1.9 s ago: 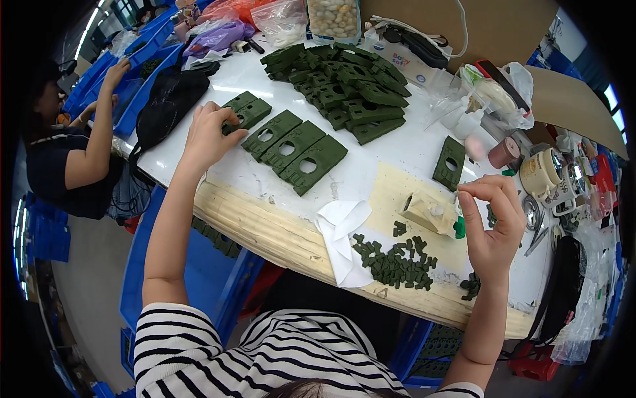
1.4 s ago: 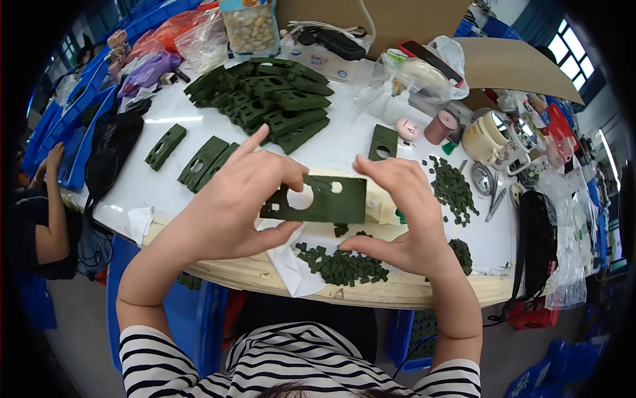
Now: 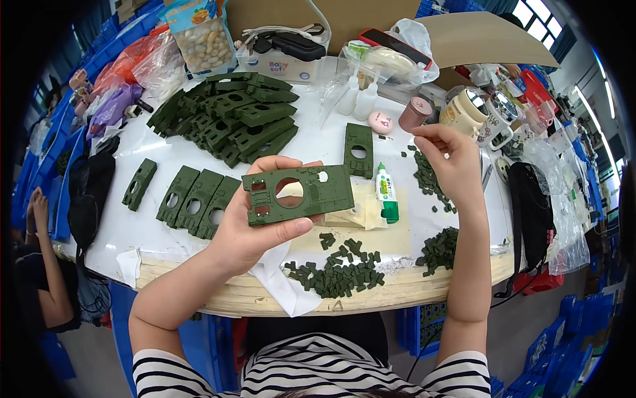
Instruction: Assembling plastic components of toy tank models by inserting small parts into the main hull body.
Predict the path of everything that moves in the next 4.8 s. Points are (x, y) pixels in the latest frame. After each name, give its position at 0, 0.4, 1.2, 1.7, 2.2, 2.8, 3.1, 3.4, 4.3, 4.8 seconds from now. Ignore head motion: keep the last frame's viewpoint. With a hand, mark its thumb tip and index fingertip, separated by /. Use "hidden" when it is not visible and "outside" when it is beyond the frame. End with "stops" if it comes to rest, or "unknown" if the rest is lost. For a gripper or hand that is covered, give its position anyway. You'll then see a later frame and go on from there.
green toy tank hull: (298, 193) (304, 213) (308, 221) (310, 223) (310, 228) (311, 226) (310, 227) (309, 227) (276, 173) (272, 168)
small green hatch piece: hidden (357, 201) (349, 202) (348, 204) (345, 207) (341, 205) (340, 205) (340, 206) hidden hidden
left hand: (311, 228)/(297, 162) (315, 247)/(305, 185) (321, 250)/(315, 194) (323, 252)/(316, 197) (322, 255)/(317, 202) (324, 253)/(318, 204) (321, 254)/(316, 204) (322, 256)/(316, 203) (296, 200)/(271, 143) (290, 192)/(260, 143)
right hand: (418, 143)/(416, 134) (362, 204)/(359, 196) (359, 205)/(351, 196) (354, 214)/(354, 205) (354, 215)/(352, 211) (351, 213)/(355, 207) (349, 214)/(357, 208) (349, 214)/(358, 209) (336, 266)/(337, 262) (334, 263)/(330, 257)

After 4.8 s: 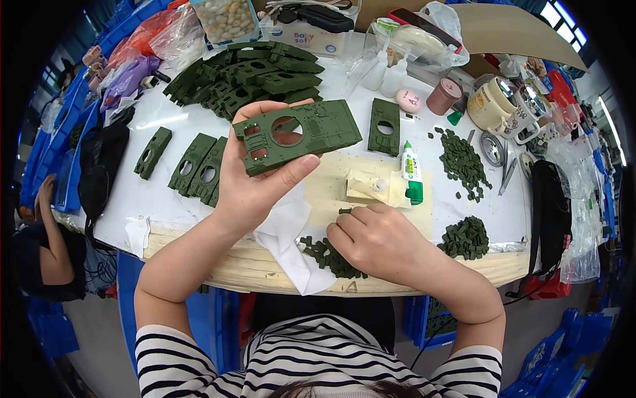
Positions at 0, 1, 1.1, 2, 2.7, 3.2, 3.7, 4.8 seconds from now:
green toy tank hull: (296, 134) (320, 196) (319, 198) (348, 219) (354, 223) (353, 224) (352, 226) (335, 190)
small green rectangular insert: hidden (376, 173) (371, 173) (377, 185) (353, 203) (353, 204) (350, 206) hidden
left hand: (313, 160)/(284, 108) (284, 163)/(354, 153) (283, 172)/(352, 159) (341, 238)/(362, 170) (355, 252)/(364, 181) (356, 253)/(364, 183) (354, 256)/(364, 183) (343, 241)/(347, 148)
right hand: (352, 241)/(349, 235) (386, 182)/(383, 165) (383, 178)/(380, 163) (385, 192)/(382, 184) (359, 216)/(363, 209) (360, 217)/(363, 210) (357, 219)/(368, 215) (363, 232)/(383, 154)

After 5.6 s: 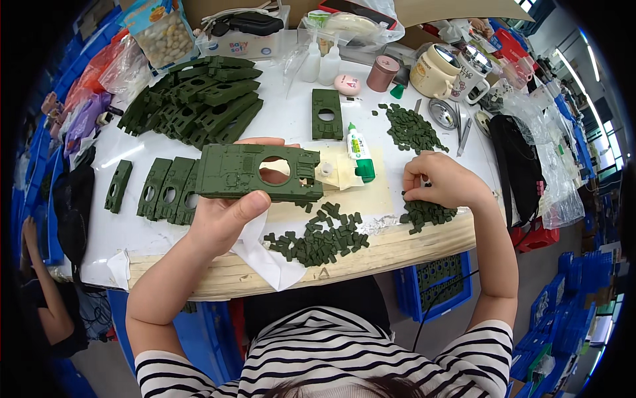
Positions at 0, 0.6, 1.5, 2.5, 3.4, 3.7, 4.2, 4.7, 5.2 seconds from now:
green toy tank hull: (259, 172) (257, 174) (244, 153) (256, 160) (256, 162) (252, 161) (234, 159) (235, 162) (256, 161)
small green grille piece: hidden hidden (335, 145) (304, 181) (301, 182) (300, 181) hidden hidden hidden
left hand: (267, 196)/(276, 143) (270, 195)/(279, 144) (256, 160)/(263, 115) (270, 177)/(276, 128) (270, 183)/(275, 130) (268, 180)/(274, 127) (254, 177)/(261, 116) (251, 184)/(263, 109) (250, 164)/(284, 135)
right hand: (411, 196)/(417, 191) (406, 191)/(409, 189) (350, 147)/(352, 142) (316, 184)/(320, 178) (313, 186)/(323, 180) (313, 186)/(316, 176) (309, 191)/(299, 172) (306, 211)/(305, 168) (321, 157)/(326, 147)

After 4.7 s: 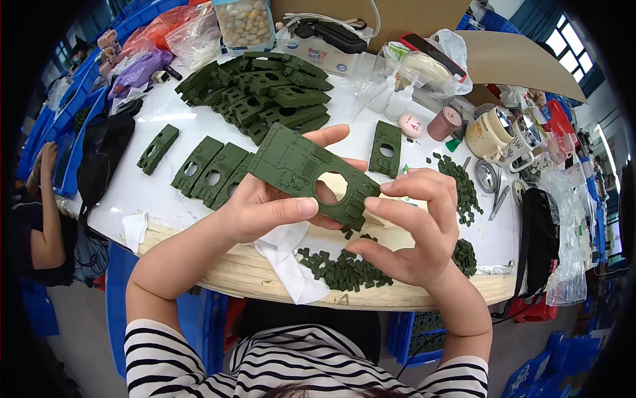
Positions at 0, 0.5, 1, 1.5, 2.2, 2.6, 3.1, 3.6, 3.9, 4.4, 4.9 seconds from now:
green toy tank hull: (313, 177) (329, 181) (339, 217) (325, 200) (177, 155) stops
green toy tank hull: (158, 149) (158, 149) (158, 149) (158, 149) (158, 149) (157, 145) (213, 90) (359, 159) (361, 176) stops
left hand: (323, 204)/(339, 129) (319, 181)/(350, 160) (330, 217)/(356, 210) (317, 228)/(317, 162) (180, 170)/(168, 157) (149, 163)/(137, 140) (183, 124)/(183, 86) (333, 190)/(335, 134) (338, 210)/(342, 149) stops
right hand: (354, 239)/(371, 202) (382, 194)/(390, 186) (373, 200)/(370, 187) (369, 206)/(362, 197) (372, 211)/(367, 203) (449, 149)/(439, 144) (434, 158)/(434, 153) (437, 147)/(437, 148) (422, 165)/(414, 153) (419, 165)/(414, 154) (415, 171)/(413, 160)

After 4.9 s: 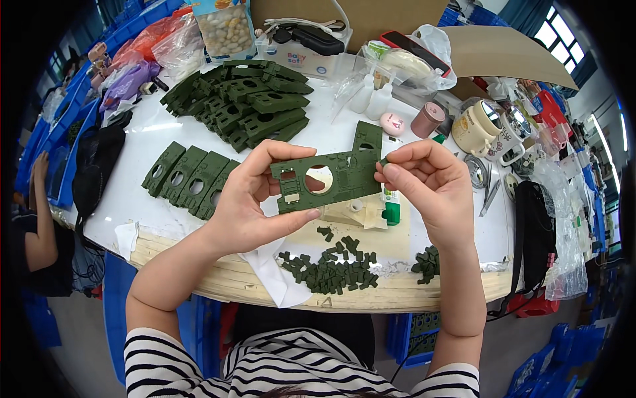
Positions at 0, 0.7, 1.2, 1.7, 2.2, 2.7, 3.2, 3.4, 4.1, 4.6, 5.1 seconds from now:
green toy tank hull: (326, 179) (331, 190) (333, 195) (334, 195) (334, 198) (333, 196) (305, 175) (274, 144) (271, 161) (265, 161) (310, 194)
small green hatch piece: (384, 162) (370, 177) (365, 185) (364, 184) (362, 183) (364, 182) hidden hidden hidden hidden hidden
small green rectangular insert: hidden hidden hidden hidden hidden hidden hidden hidden hidden (319, 231) (368, 179)
left hand: (313, 215)/(313, 155) (317, 223)/(319, 167) (316, 224)/(323, 174) (317, 222)/(327, 175) (316, 226)/(326, 178) (315, 227)/(324, 173) (280, 183)/(289, 117) (219, 112)/(271, 90) (236, 116)/(285, 103) (235, 117)/(293, 112) (295, 175)/(323, 151)
right hand: (390, 169)/(389, 158) (379, 182)/(374, 173) (371, 194)/(372, 188) (372, 193)/(374, 186) (371, 191)/(373, 187) (376, 187)/(382, 184) (377, 180)/(386, 159) (352, 226)/(358, 219) (346, 257)/(343, 252) (329, 234)/(342, 233) (369, 191)/(367, 169)

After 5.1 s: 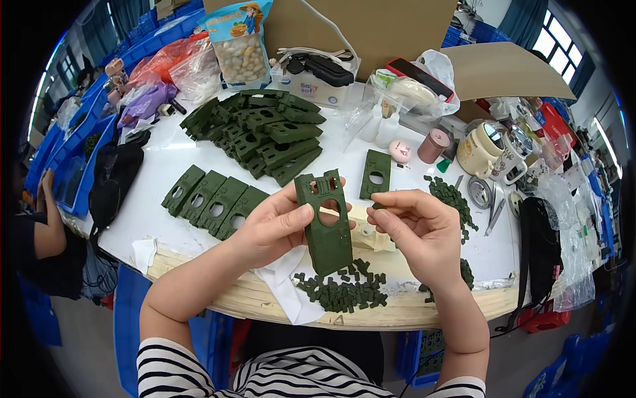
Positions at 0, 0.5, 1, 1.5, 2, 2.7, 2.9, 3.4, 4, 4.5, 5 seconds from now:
green toy tank hull: (326, 221) (335, 240) (341, 252) (343, 254) (343, 254) (342, 254) (340, 262) (328, 272) stops
small green rectangular insert: (377, 206) (363, 220) (351, 230) (348, 232) (347, 233) (345, 234) hidden hidden hidden hidden hidden
left hand: (311, 203)/(335, 180) (326, 234)/(342, 200) (336, 252)/(348, 211) (338, 261)/(350, 215) (338, 259)/(351, 215) (333, 265)/(347, 217) (334, 257)/(358, 230) (325, 261)/(350, 263) (326, 267)/(349, 266) stops
right hand: (378, 217)/(376, 196) (369, 227)/(363, 218) (358, 240)/(360, 233) (354, 242)/(356, 238) (354, 244)/(356, 239) (351, 246)/(361, 240) (363, 241)/(372, 225) (350, 257)/(345, 225) (351, 255)/(344, 230) stops

